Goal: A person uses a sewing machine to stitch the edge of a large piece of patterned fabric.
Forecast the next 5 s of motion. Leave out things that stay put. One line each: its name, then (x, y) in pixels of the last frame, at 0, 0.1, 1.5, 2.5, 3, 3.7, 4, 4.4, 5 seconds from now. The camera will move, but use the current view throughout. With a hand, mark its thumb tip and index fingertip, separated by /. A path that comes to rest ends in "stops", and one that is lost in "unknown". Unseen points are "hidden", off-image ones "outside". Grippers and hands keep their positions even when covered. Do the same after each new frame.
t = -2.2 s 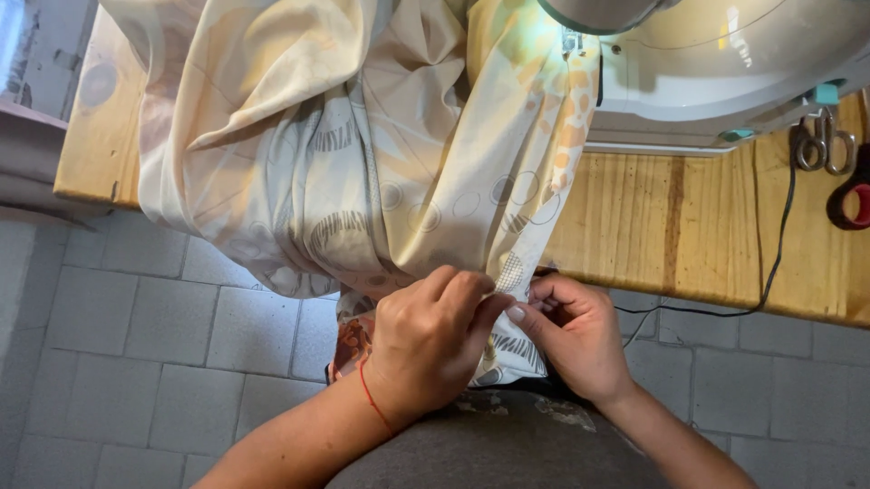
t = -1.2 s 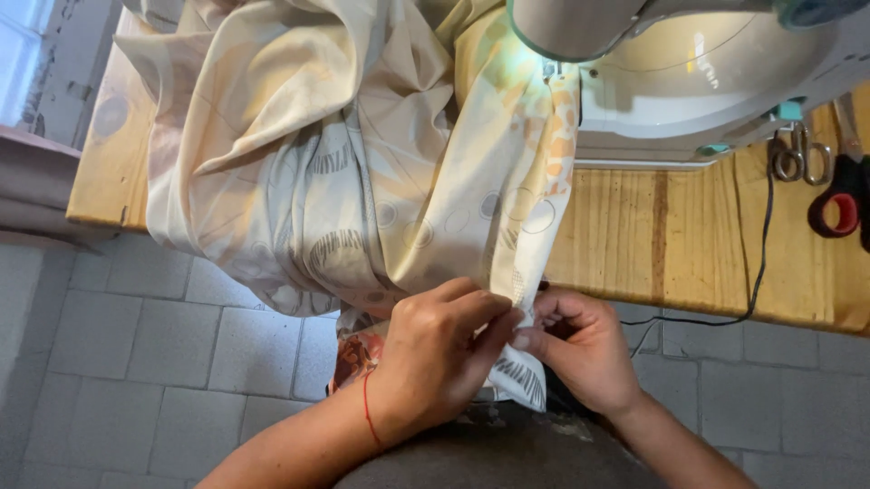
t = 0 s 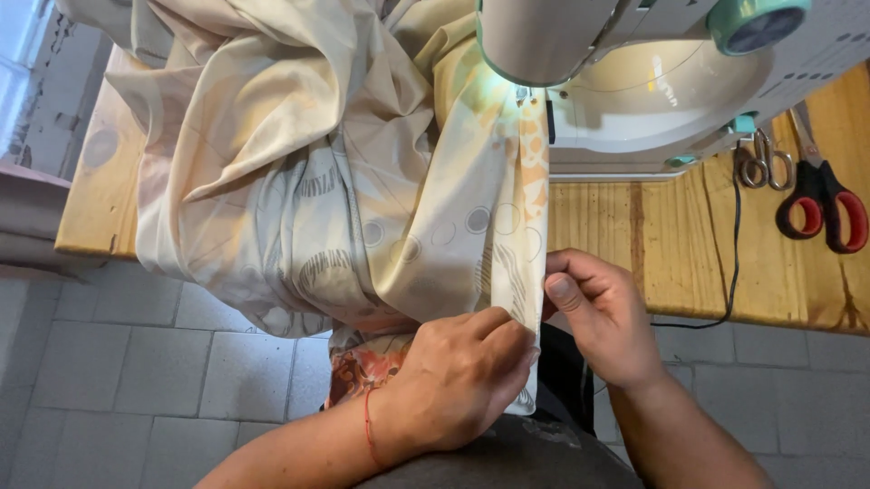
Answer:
left hand: (531, 347)/(508, 359) (538, 353)/(519, 356) (523, 222)/(523, 242) (517, 224)/(522, 241) (500, 218)/(509, 231) (506, 220)/(519, 239) (543, 238)/(517, 249) (520, 232)/(520, 251) (520, 232)/(525, 242)
right hand: (551, 277)/(527, 280) (548, 275)/(527, 289) (532, 306)/(542, 313) (515, 278)/(517, 273) (557, 271)/(562, 268) (506, 317)/(515, 302) (505, 316)/(518, 311) (503, 321)/(512, 313) (430, 343)/(414, 344)

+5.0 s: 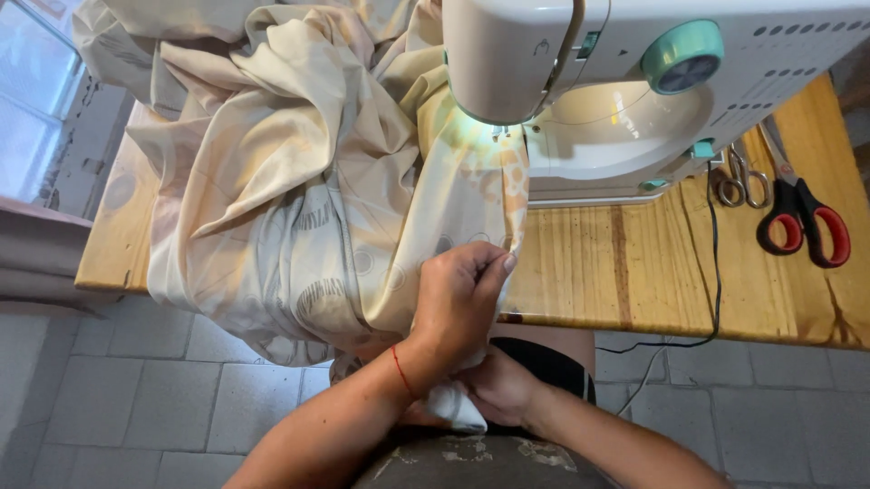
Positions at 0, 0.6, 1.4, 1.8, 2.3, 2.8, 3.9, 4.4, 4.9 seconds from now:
left hand: (505, 256)/(511, 266) (501, 262)/(510, 277) (494, 262)/(503, 283) (504, 287)/(502, 290) (504, 282)/(505, 294) (501, 287)/(503, 311) (492, 323)/(500, 301) (517, 320)/(516, 306) (514, 324)/(510, 309)
right hand: (425, 367)/(410, 369) (523, 271)/(506, 260) (502, 250)/(500, 269) (495, 257)/(500, 273) (497, 256)/(499, 271) (498, 263)/(504, 275) (526, 317)/(520, 254) (510, 171)/(496, 153) (504, 230)/(484, 224)

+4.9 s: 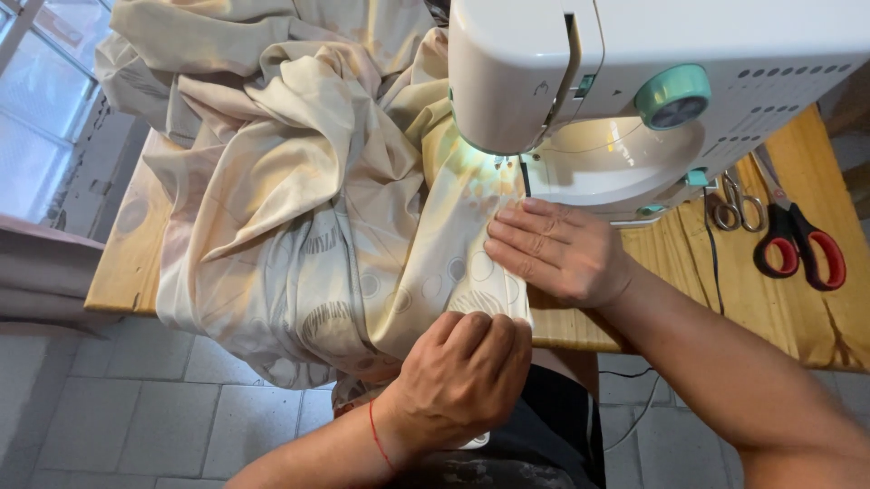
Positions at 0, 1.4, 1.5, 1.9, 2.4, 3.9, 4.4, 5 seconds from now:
large cream patterned fabric: (337, 234) (343, 197) (341, 197) (340, 191) stops
left hand: (518, 346)/(514, 330) (368, 71)/(380, 31) (428, 118)/(431, 122) (478, 225)/(503, 175) (476, 227)/(500, 173) stops
right hand: (506, 253)/(487, 247) (513, 297)/(478, 264) (511, 299)/(477, 266) (515, 275)/(493, 264) (511, 273)/(489, 262) (513, 268)/(488, 253) stops

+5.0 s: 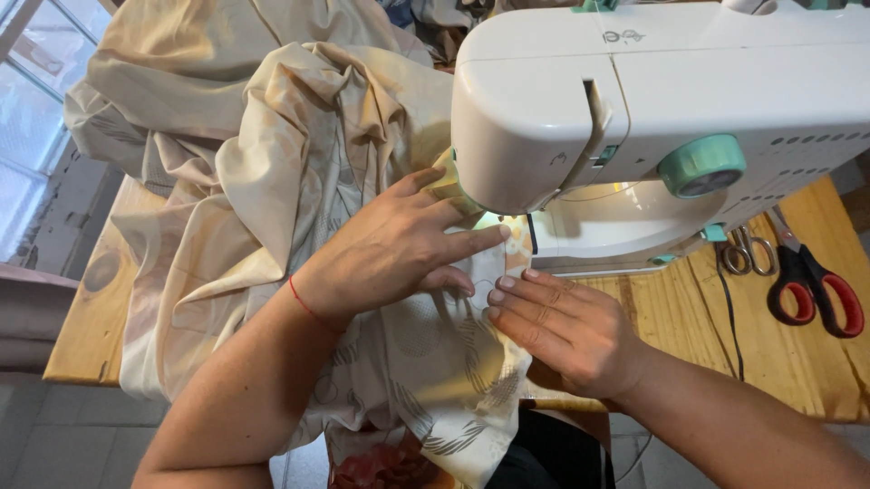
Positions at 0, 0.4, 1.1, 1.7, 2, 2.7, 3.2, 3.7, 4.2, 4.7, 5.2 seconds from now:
large cream patterned fabric: (326, 247) (326, 247) (327, 245) (325, 244) (318, 268) (324, 284) stops
left hand: (478, 293)/(505, 230) (475, 287)/(505, 224) (477, 291)/(504, 227) (473, 295)/(508, 228) (485, 293)/(482, 234) (498, 428)/(478, 389) (520, 422)/(500, 386) (514, 400)/(499, 388) (502, 390)/(491, 374) (504, 398)/(498, 395) (522, 412)/(517, 419)
right hand: (518, 332)/(489, 314) (525, 337)/(490, 315) (524, 333)/(491, 314) (516, 328)/(489, 312) (515, 343)/(493, 322) (522, 428)/(528, 378) (515, 432)/(519, 386) (505, 439)/(509, 397) (503, 439)/(506, 396) (502, 441)/(509, 397) (470, 454)/(467, 405)

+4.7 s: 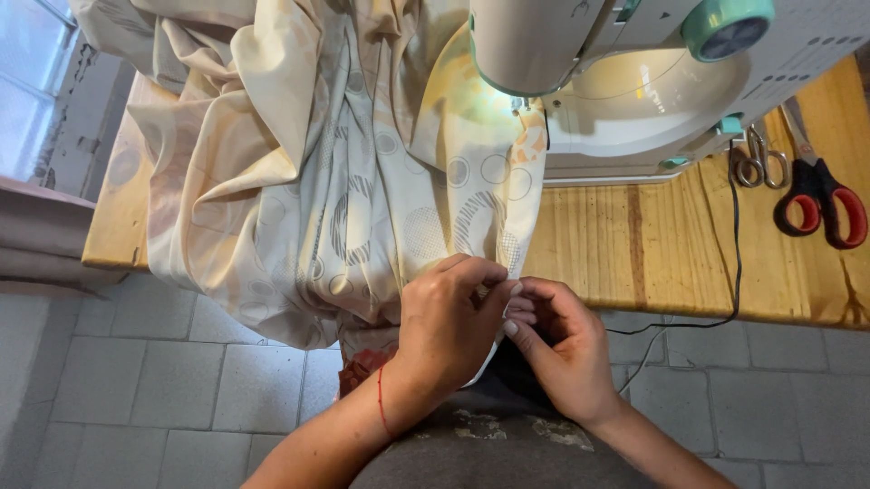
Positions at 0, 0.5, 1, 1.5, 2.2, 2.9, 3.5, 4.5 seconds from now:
left hand: (510, 285)/(504, 284) (527, 283)/(522, 290) (516, 297)/(513, 299) (522, 295)/(517, 305) (512, 293)/(510, 301) (500, 285)/(498, 294) (497, 284)/(489, 300) (508, 290)/(503, 302)
right hand: (506, 324)/(514, 287) (475, 335)/(474, 294) (487, 346)/(479, 329) (568, 191)/(504, 191) (549, 180)/(541, 200) (506, 186)/(499, 199) (583, 167)/(522, 153) (538, 157)/(516, 143)

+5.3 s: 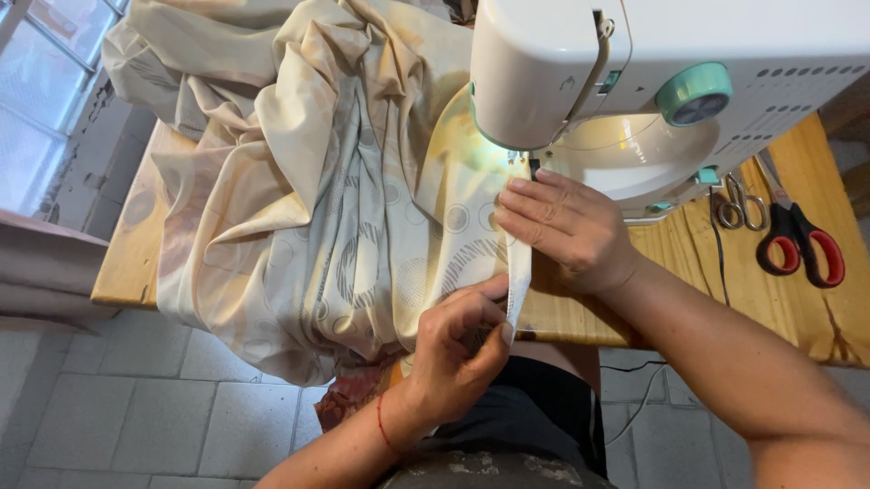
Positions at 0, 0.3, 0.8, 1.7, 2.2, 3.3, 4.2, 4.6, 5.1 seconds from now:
large cream patterned fabric: (341, 213) (343, 212) (345, 211) (345, 211) (352, 191) (351, 182) stops
left hand: (503, 327)/(506, 333) (504, 323)/(500, 334) (511, 318)/(509, 326) (516, 318)/(512, 323) (493, 220)/(506, 164) (493, 241)/(512, 185) (523, 180)/(514, 179) (521, 187)/(510, 181) (489, 225)/(516, 173)
right hand: (530, 229)/(499, 216) (517, 244)/(495, 230) (520, 245)/(498, 232) (528, 242)/(503, 232) (534, 237)/(512, 226) (527, 243)/(512, 223) (539, 234)/(519, 219) (529, 240)/(512, 222) (528, 241)/(507, 224)

